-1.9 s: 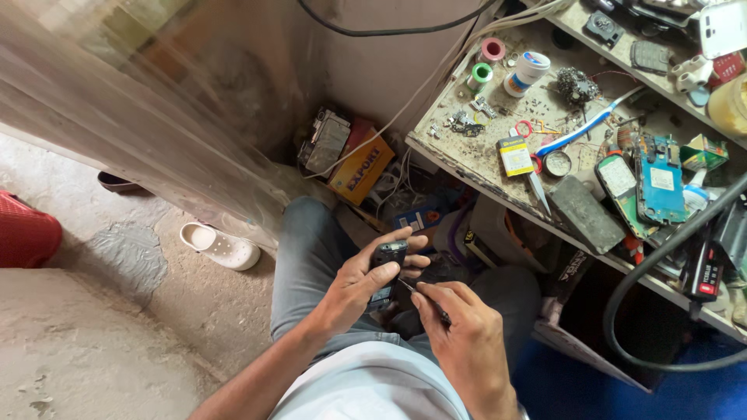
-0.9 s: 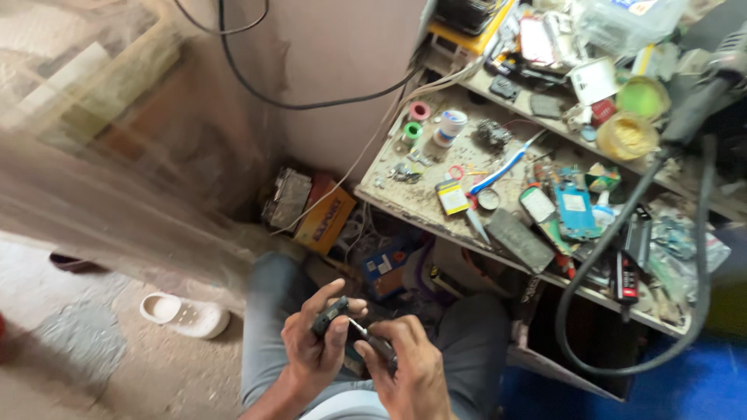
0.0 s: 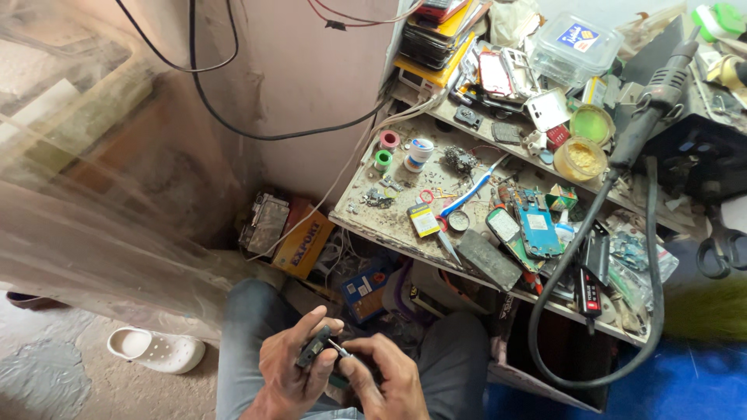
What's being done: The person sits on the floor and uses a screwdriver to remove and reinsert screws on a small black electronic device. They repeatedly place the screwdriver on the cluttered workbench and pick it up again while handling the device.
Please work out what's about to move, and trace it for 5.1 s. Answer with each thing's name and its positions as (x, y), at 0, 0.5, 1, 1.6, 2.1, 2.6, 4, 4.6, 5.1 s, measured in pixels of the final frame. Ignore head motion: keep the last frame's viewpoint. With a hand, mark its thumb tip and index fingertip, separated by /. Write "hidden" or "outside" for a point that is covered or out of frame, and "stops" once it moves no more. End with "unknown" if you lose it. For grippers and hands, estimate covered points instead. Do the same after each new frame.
small black keypad phone: (313, 349) (311, 350) (310, 353) (309, 347) (309, 348) (302, 329) (335, 331) (320, 330) (314, 341)
small precision screwdriver: (353, 362) (355, 363) (354, 362) (350, 355) (352, 356) (351, 346) (388, 346) (389, 348) (353, 359)
left hand: (335, 345)/(316, 308) (334, 349)/(316, 309) (336, 351)/(314, 309) (333, 344)/(311, 303) (337, 345)/(312, 300) (294, 331)/(307, 287) (332, 333)/(326, 287) (313, 322)/(337, 290) (306, 315)/(339, 295)
right hand: (343, 361)/(346, 349) (352, 345)/(344, 350) (350, 348)/(342, 351) (344, 355)/(346, 348) (351, 345)/(349, 333) (347, 351)/(357, 336) (389, 350)/(391, 339) (390, 352)/(391, 342) (346, 363)/(351, 347)

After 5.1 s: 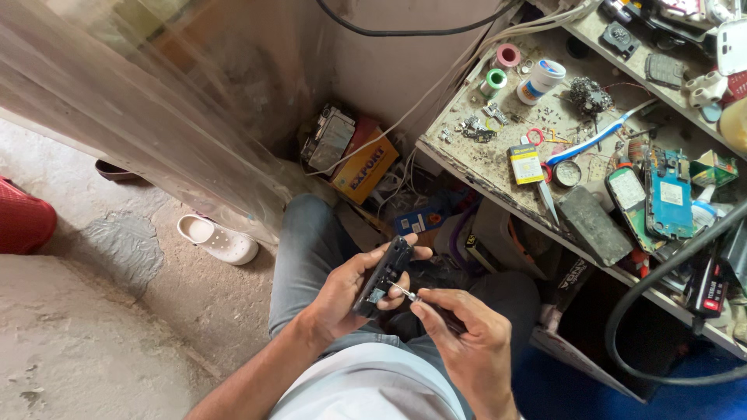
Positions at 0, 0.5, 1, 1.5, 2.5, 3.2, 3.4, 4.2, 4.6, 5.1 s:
small black keypad phone: (383, 278) (382, 281) (385, 282) (388, 283) (396, 284) (399, 287) (399, 287) (399, 285) (384, 264) (367, 258)
small precision screwdriver: (425, 306) (418, 308) (416, 308) (416, 308) (427, 314) (431, 316) (432, 316) (431, 313) (514, 280) (567, 129)
left hand: (379, 250)/(415, 236) (379, 252)/(412, 241) (382, 256)/(408, 235) (383, 259)/(403, 233) (388, 263)/(412, 230) (397, 268)/(416, 236) (397, 270)/(417, 237) (396, 263)/(416, 233) (380, 244)/(399, 213) (363, 238)/(381, 215)
right hand: (417, 308)/(424, 293) (407, 307)/(414, 295) (406, 308)/(412, 296) (411, 305)/(413, 298) (412, 323)/(419, 296) (421, 321)/(424, 305) (420, 325)/(424, 300) (419, 319)/(422, 299) (489, 281)/(495, 274) (551, 132)/(556, 120)

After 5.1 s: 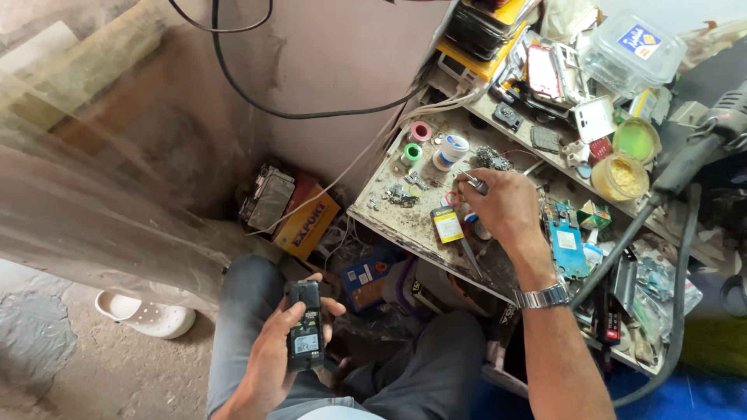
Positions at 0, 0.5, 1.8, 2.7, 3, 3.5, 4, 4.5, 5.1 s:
small precision screwdriver: (476, 183) (491, 178) (498, 170) (489, 179) (476, 173) (505, 168) (493, 181) (492, 180) (485, 178)
left hand: (299, 305)/(317, 276) (294, 296)/(313, 274) (285, 291)/(310, 275) (285, 291)/(311, 283) (285, 293)/(311, 286) (285, 294)/(309, 294) (300, 304)/(309, 297) stops
right hand: (464, 187)/(467, 175) (478, 181)/(479, 169) (483, 174)/(480, 162) (475, 186)/(475, 175) (458, 179)/(460, 169) (482, 169)/(480, 161) (479, 183)/(475, 170) (481, 182)/(477, 166) (473, 182)/(474, 168)

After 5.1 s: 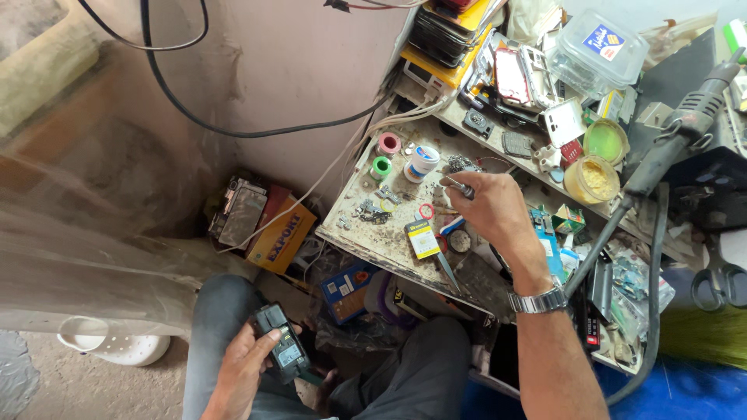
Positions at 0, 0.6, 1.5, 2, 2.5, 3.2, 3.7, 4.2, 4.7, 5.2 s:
small precision screwdriver: (462, 188) (461, 196) (470, 171) (473, 176) (489, 188) (479, 197) (472, 196) (467, 197) (474, 196) (454, 194)
right hand: (450, 193)/(451, 177) (447, 197)/(439, 183) (456, 176)/(467, 159) (458, 176)/(467, 171) (469, 187)/(469, 182) (470, 201)/(465, 185) (460, 202)/(459, 189) (458, 200)/(457, 187) (462, 200)/(461, 187) (446, 197)/(452, 189)

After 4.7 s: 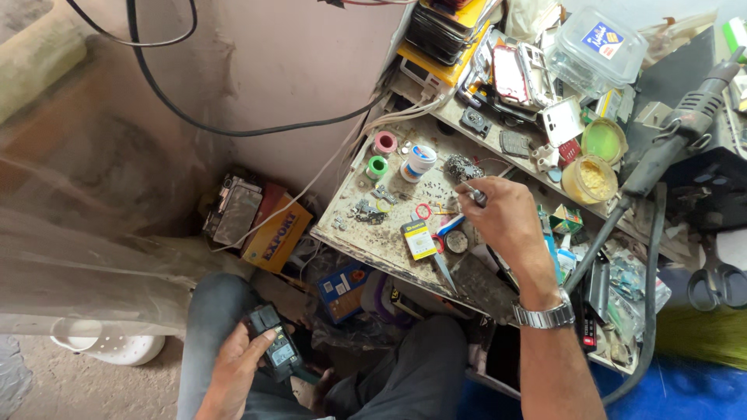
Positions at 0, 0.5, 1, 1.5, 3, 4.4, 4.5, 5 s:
small black keypad phone: (273, 342) (273, 342) (287, 341) (313, 346) (340, 370) (332, 374) (330, 376) (297, 394)
small precision screwdriver: (475, 194) (454, 192) (506, 197) (420, 353) (395, 368) (401, 383) (399, 386) (392, 407)
left hand: (271, 333)/(277, 320) (270, 332)/(276, 320) (284, 337)/(287, 320) (317, 338)/(310, 320) (346, 390)/(349, 343) (304, 391)/(317, 333) (297, 393)/(318, 332) (277, 352)/(328, 346)
right hand: (462, 198)/(461, 185) (446, 194)/(453, 186) (486, 190)/(493, 192) (392, 349)/(389, 355) (366, 369)/(365, 366) (375, 388)/(371, 389) (373, 393)/(370, 395) (366, 418)/outside

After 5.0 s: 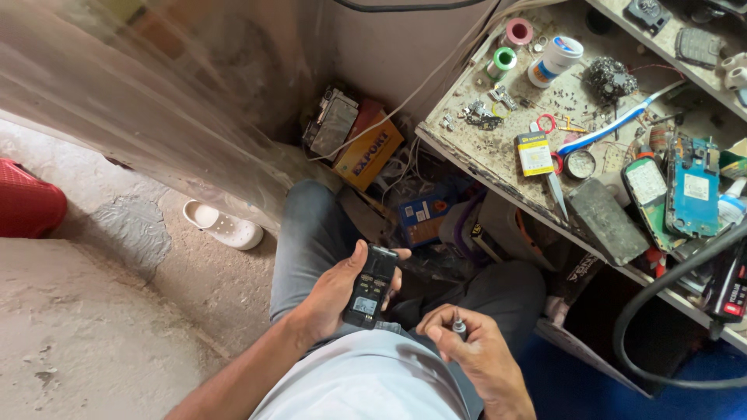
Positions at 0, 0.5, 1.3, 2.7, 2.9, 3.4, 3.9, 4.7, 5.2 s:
small black keypad phone: (370, 286) (378, 300) (357, 289) (360, 285) (361, 285) (359, 286) (357, 286) (359, 286) (379, 273)
small precision screwdriver: (459, 325) (470, 315) (469, 314) (631, 110) (617, 111) (619, 106) (598, 105) (569, 93) (634, 123)
left hand: (358, 240)/(404, 253) (385, 268)/(397, 278) (359, 246)/(400, 260) (369, 256)/(379, 248) (370, 257)/(380, 249) (371, 261)/(379, 250) (370, 261)/(377, 249) (370, 262)/(376, 249) (384, 248)/(404, 231)
right hand: (431, 327)/(430, 336) (443, 317)/(437, 318) (444, 315)/(440, 318) (608, 113)/(610, 103) (593, 117)/(598, 106) (594, 111)/(603, 104) (581, 109)/(596, 99) (551, 101)/(565, 90) (592, 111)/(596, 119)

